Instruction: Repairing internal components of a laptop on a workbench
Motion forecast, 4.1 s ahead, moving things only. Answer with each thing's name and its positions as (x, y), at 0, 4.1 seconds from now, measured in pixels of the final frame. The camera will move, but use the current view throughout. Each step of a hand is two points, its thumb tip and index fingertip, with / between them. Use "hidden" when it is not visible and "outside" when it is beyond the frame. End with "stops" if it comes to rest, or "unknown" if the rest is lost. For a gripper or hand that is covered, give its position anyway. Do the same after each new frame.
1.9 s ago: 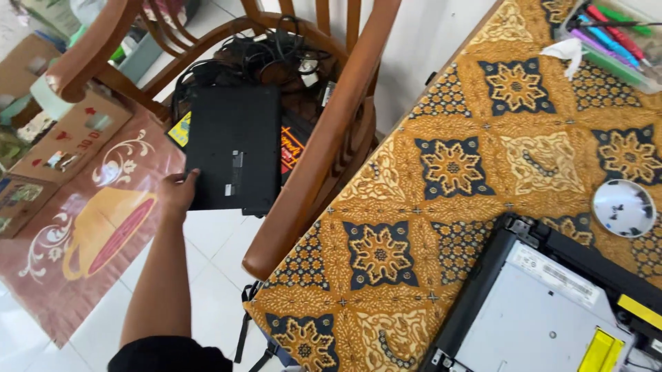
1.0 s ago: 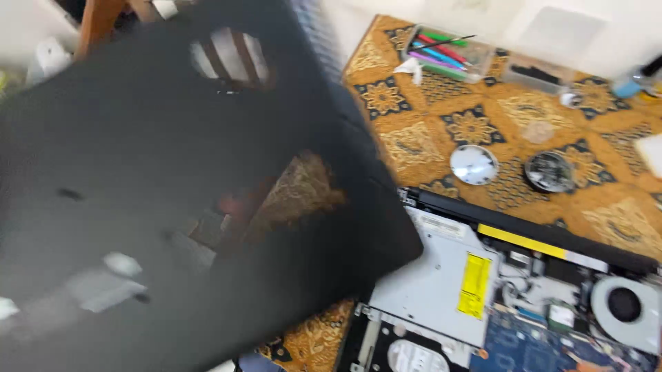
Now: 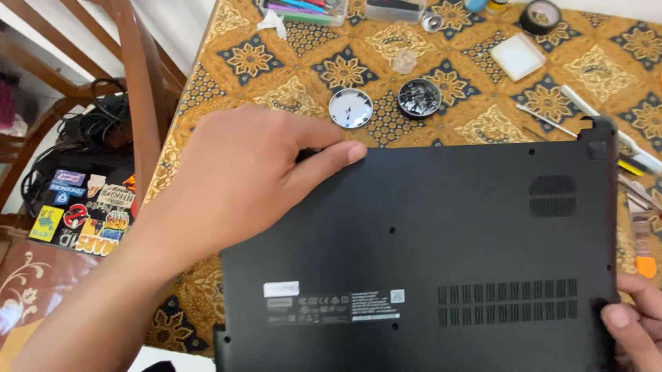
left hand: (357, 145)/(335, 173) (204, 196)/(224, 173)

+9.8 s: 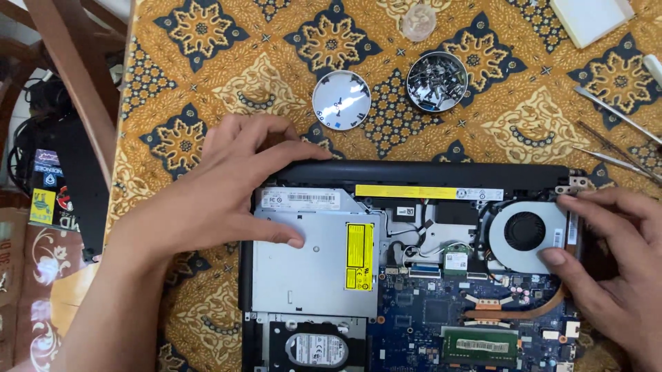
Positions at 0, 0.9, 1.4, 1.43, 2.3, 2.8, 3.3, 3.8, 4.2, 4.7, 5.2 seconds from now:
left hand: (305, 243)/(327, 160) (300, 189)/(319, 154) (294, 176)/(308, 152) (293, 178)/(306, 152) (284, 190)/(299, 148) (286, 190)/(293, 155) (291, 175)/(298, 146) (290, 167)/(297, 148) (290, 164)/(296, 148) (289, 155)/(293, 142) (288, 157)/(294, 147)
right hand: (552, 247)/(569, 196) (590, 230)/(596, 202) (602, 227)/(601, 206) (602, 227)/(600, 205) (600, 226)/(599, 200) (618, 223)/(598, 195) (614, 237)/(596, 218) (606, 264)/(587, 220) (607, 277)/(584, 236) (607, 282)/(585, 244) (595, 296)/(571, 255)

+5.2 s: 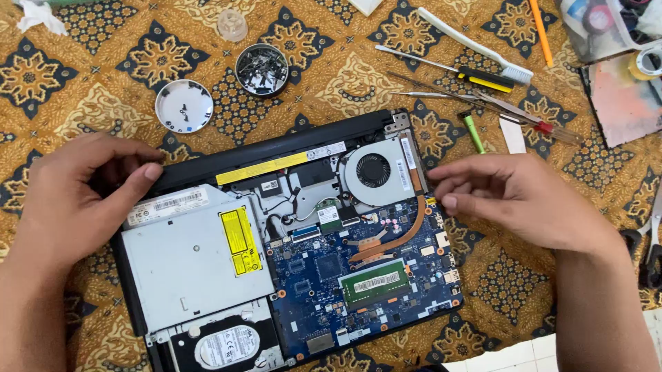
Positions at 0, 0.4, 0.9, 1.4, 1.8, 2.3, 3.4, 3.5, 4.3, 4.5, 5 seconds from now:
right hand: (447, 202)/(426, 178) (453, 215)/(439, 197) (452, 237)/(440, 213) (462, 246)/(463, 227) (462, 278)/(475, 249) (461, 277)/(479, 247) (464, 279)/(479, 247) (467, 277)/(481, 252) (474, 278)/(489, 241) (464, 270)/(486, 242) (469, 168)/(478, 162)

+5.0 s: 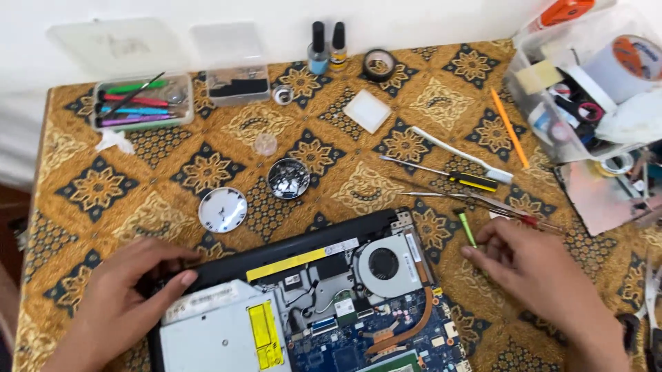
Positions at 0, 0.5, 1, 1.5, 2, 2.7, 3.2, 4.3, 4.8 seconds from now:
green precision screwdriver: (469, 232) (480, 235) (482, 239) (475, 239) (472, 252) (498, 231) hidden hidden hidden
left hand: (192, 275)/(198, 258) (161, 277)/(170, 251) (172, 266)/(181, 244) (167, 279)/(173, 262) (189, 275)/(194, 252) (191, 266)/(195, 258) (174, 218)/(184, 198) (163, 220)/(186, 214) (153, 221)/(171, 221)
right hand: (466, 258)/(474, 252) (472, 259)/(474, 261) (459, 258)/(482, 264) (459, 259)/(483, 265) (460, 259)/(477, 266) (489, 240)/(502, 251) (477, 218)/(478, 209) (511, 204)/(506, 194) unknown

